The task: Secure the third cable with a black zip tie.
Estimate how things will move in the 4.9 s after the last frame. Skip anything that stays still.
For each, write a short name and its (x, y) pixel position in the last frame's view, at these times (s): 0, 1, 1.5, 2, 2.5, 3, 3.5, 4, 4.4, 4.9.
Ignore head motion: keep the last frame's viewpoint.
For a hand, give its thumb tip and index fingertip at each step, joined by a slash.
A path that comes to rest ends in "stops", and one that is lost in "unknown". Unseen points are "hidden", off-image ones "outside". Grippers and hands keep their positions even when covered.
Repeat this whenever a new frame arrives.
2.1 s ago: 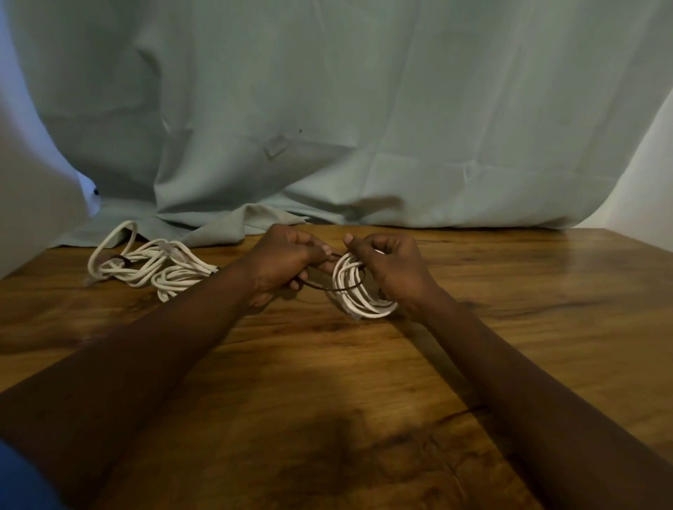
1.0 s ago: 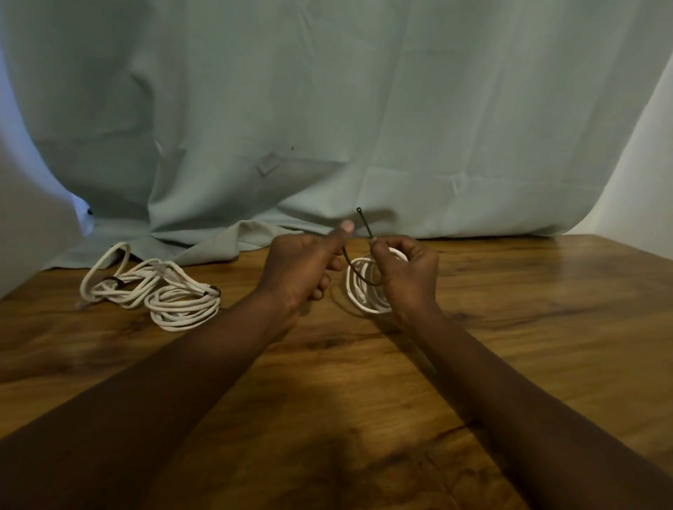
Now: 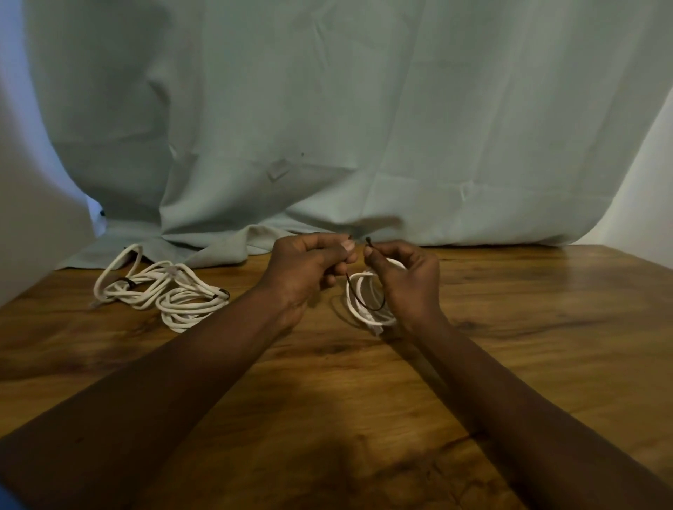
coiled white cable: (372, 297) (360, 299) (360, 301) (357, 311) (357, 320) (355, 320) (352, 329) (348, 312) (363, 289) (359, 295)
black zip tie: (368, 306) (354, 302) (354, 299) (313, 260) (306, 261) (305, 262) (298, 265) (333, 276) (359, 253) (361, 287)
left hand: (350, 248)/(353, 244) (341, 254)/(346, 257) (346, 243)/(345, 246) (260, 221)/(272, 223) (256, 215)/(271, 222) (251, 218)/(268, 225) (223, 215)/(239, 210) (289, 219)/(265, 197) (347, 253)/(362, 249) (354, 258)/(354, 278)
right hand: (368, 250)/(368, 254) (355, 254)/(352, 251) (348, 259)/(346, 257) (340, 266)/(335, 264) (324, 279)/(327, 283) (327, 270)/(327, 286) (325, 297)/(328, 304) (335, 274)/(338, 285) (361, 252)/(370, 254) (359, 239)/(366, 257)

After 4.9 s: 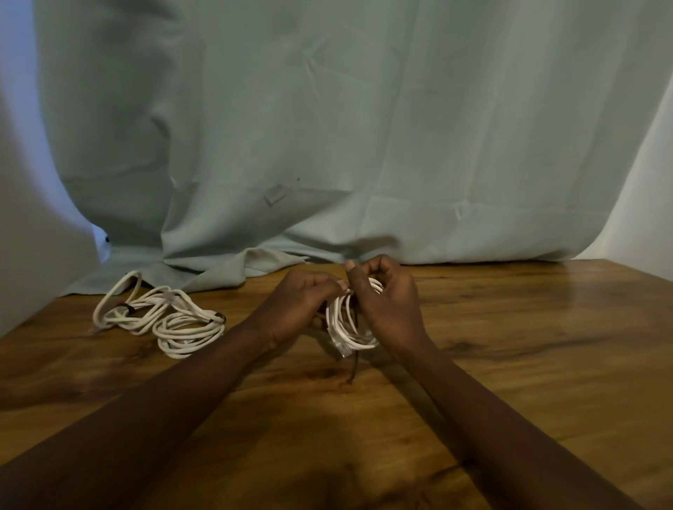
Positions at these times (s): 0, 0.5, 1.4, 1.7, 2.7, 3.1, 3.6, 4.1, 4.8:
coiled white cable: (351, 318) (351, 319) (345, 324) (342, 327) (351, 321) (351, 322) (353, 321) (341, 335) (324, 335)
black zip tie: (353, 310) (356, 313) (353, 300) (335, 285) (355, 292) (353, 294) (356, 296) (344, 276) (328, 301)
left hand: (345, 282)/(347, 301) (351, 320)/(349, 273) (350, 285)/(353, 282) (332, 268)/(337, 277) (358, 308)/(358, 311) (356, 314)/(347, 286) (361, 315)/(350, 285) (346, 283)/(349, 284) (332, 286)/(328, 285)
right hand: (350, 263)/(358, 280) (348, 265)/(349, 280) (354, 261)/(351, 292) (342, 265)/(346, 295) (357, 259)/(356, 291) (356, 262)/(351, 295) (356, 259)/(352, 293) (353, 270)/(346, 286) (332, 272)/(328, 279)

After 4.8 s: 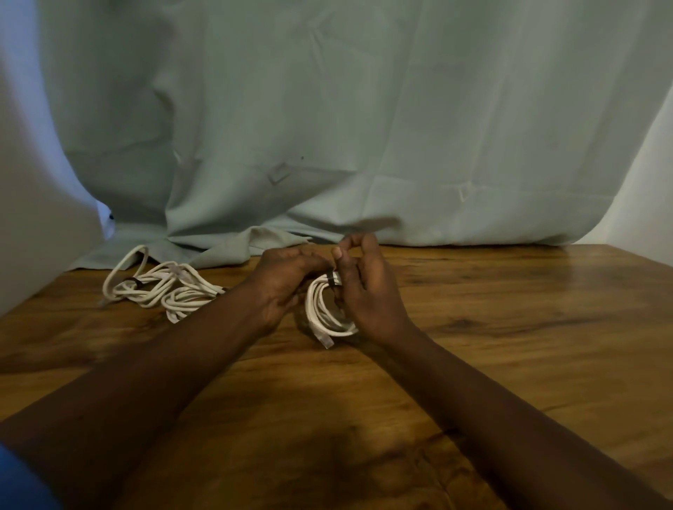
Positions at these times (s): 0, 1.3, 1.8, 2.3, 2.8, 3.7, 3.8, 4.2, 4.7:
coiled white cable: (329, 308) (350, 306) (359, 307) (358, 310) (363, 312) (348, 312) (348, 312) (355, 304) (361, 307)
black zip tie: (332, 277) (352, 274) (363, 284) (360, 281) (366, 290) (350, 275) (349, 276) (361, 272) (363, 275)
left hand: (336, 263)/(333, 262) (354, 294)/(356, 272) (358, 304)/(353, 273) (360, 300)/(352, 265) (368, 307)/(356, 270) (347, 264)/(345, 274) (346, 268)/(346, 268) (356, 260)/(357, 269) (354, 296)/(355, 271)
right hand: (337, 248)/(333, 255) (352, 243)/(351, 266) (357, 243)/(357, 268) (355, 245)/(352, 276) (361, 252)/(357, 278) (351, 249)/(347, 281) (351, 249)/(348, 277) (361, 241)/(366, 248) (367, 237)/(366, 266)

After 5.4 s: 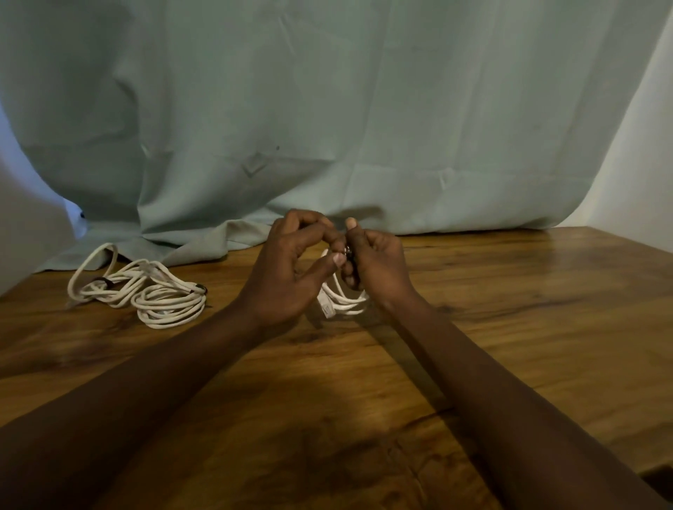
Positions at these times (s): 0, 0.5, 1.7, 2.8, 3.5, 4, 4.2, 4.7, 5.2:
coiled white cable: (341, 289) (334, 290) (318, 279) (321, 284) (319, 286) (314, 284) (315, 294) (313, 293) (303, 279)
black zip tie: (348, 252) hidden (325, 247) (324, 253) (322, 255) (322, 253) (323, 263) (319, 262) (300, 254)
left hand: (342, 260)/(344, 250) (339, 258)/(344, 248) (311, 250)/(318, 244) (309, 255)/(320, 248) (312, 260)/(304, 255) (316, 259)/(311, 253) (319, 263)/(318, 245) (311, 261)/(311, 252) (288, 252)/(289, 244)
right hand: (352, 220)/(339, 254) (347, 213)/(342, 254) (337, 215)/(330, 246) (334, 224)/(328, 256) (334, 224)/(322, 256) (336, 221)/(325, 257) (326, 226)/(310, 263) (324, 223)/(315, 283) (312, 251)/(304, 243)

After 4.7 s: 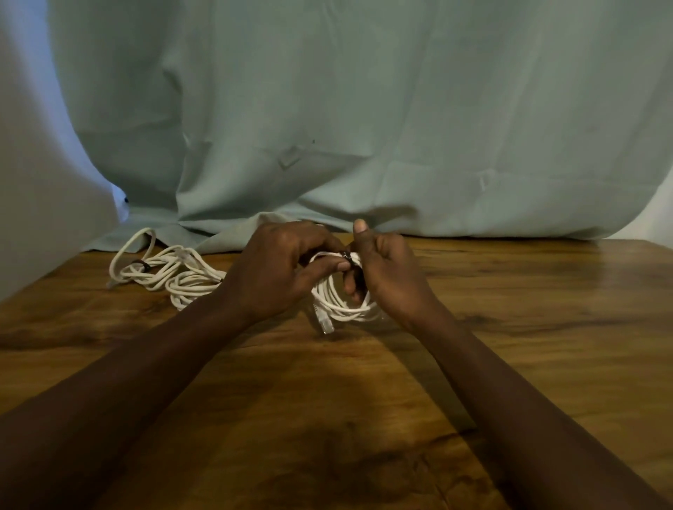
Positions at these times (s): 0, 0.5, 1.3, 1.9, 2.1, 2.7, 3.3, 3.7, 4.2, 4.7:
coiled white cable: (342, 291) (332, 276) (334, 286) (336, 284) (333, 279) (336, 261) (339, 277) (337, 272) (335, 269) (336, 278)
black zip tie: (350, 260) (331, 251) (326, 261) (325, 262) (322, 259) (325, 256) (332, 262) (328, 260) (326, 258) (325, 266)
left hand: (343, 259)/(343, 250) (320, 247)/(320, 239) (315, 263)/(319, 256) (324, 270)/(311, 266) (321, 267)/(306, 266) (321, 266)/(313, 265) (323, 266)/(319, 266) (320, 268)/(318, 264) (317, 264)/(315, 262) (316, 271)/(316, 269)
right hand: (358, 221)/(344, 282) (343, 248)/(336, 240) (320, 273)/(337, 258) (328, 270)/(331, 251) (326, 266)/(331, 241) (326, 259)/(339, 254) (327, 277)/(334, 276) (316, 261)/(327, 262) (324, 264)/(331, 265) (324, 268)/(344, 273)

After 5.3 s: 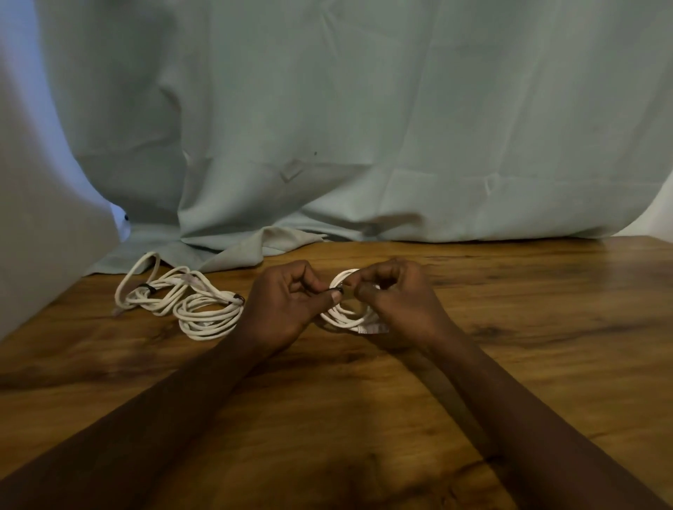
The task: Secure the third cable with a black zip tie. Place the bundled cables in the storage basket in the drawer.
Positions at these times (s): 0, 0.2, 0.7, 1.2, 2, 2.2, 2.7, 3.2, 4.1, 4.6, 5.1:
coiled white cable: (350, 301) (348, 304) (363, 333) (329, 303) (330, 328) (330, 328) (303, 312) (319, 321) hidden hidden hidden
black zip tie: (340, 288) (338, 289) (347, 306) (310, 285) (300, 291) (297, 292) (291, 296) (302, 311) hidden hidden hidden
coiled white cable: (208, 315) (208, 315) (208, 315) (208, 315) (208, 315) (208, 315) (217, 313) (250, 314) hidden hidden hidden
left hand: (339, 296)/(323, 297) (343, 300)/(329, 290) (350, 325)/(352, 311) (314, 287)/(317, 285) (370, 343)/(359, 313) (331, 341)/(316, 291) (226, 337)/(232, 303) (250, 335)/(273, 290) unknown
right hand: (348, 288)/(346, 287) (345, 287)/(345, 282) (353, 281)/(356, 279) (346, 272)/(345, 253) (389, 336)/(387, 315) (373, 366)/(379, 328) (310, 333)/(326, 295) (333, 338)/(339, 317) unknown

